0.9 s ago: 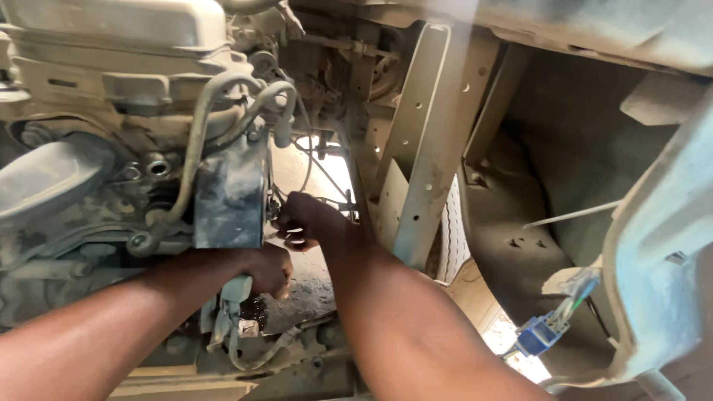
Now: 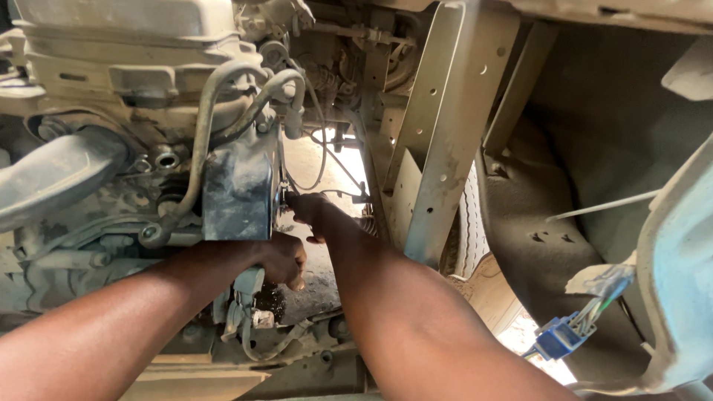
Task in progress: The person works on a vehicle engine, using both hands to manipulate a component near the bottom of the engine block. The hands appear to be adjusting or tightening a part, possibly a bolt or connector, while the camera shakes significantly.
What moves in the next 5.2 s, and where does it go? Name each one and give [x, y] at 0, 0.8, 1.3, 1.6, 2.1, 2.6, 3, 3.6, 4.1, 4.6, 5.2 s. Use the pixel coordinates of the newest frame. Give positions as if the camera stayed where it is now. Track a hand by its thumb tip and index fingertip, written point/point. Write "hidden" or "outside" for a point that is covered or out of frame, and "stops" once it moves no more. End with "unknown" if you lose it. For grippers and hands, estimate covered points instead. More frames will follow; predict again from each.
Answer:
small metal wrench: [286, 200] [294, 210] [296, 222] [297, 229] [308, 252] [310, 181] [308, 196] [306, 217] [304, 233] [307, 174] [293, 212]
left hand: [298, 287]/[293, 277] [299, 286]/[295, 273] [296, 291]/[292, 271] [301, 287]/[297, 267] [300, 283]/[293, 264] [299, 284]/[292, 268] [301, 283]/[293, 269] [303, 280]/[294, 269] [298, 276]/[287, 268] [291, 290]/[279, 281] [295, 270]/[291, 269]
right hand: [285, 198]/[286, 209] [289, 200]/[294, 208] [288, 165]/[289, 190] [265, 205]/[267, 210] [284, 251]/[289, 249] [303, 161]/[296, 171] [280, 198]/[271, 197] [259, 222]/[262, 229] [281, 232]/[290, 239] [300, 149]/[297, 155] [270, 196]/[272, 200]

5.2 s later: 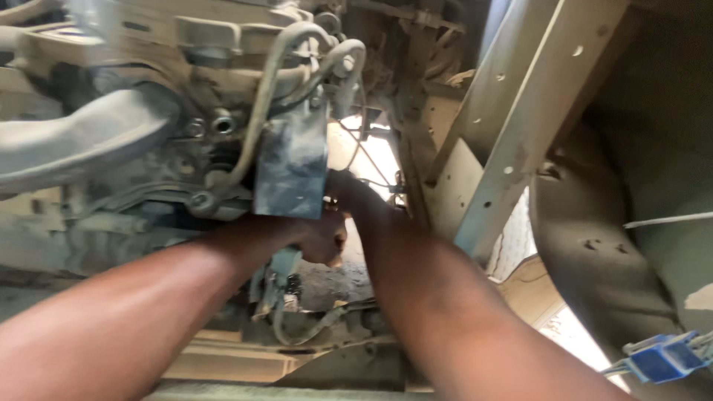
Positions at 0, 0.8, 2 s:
small metal wrench: [330, 203] [331, 182] hidden
right hand: [309, 184]/[309, 189] [331, 175]/[339, 174] [303, 203]/[304, 212]

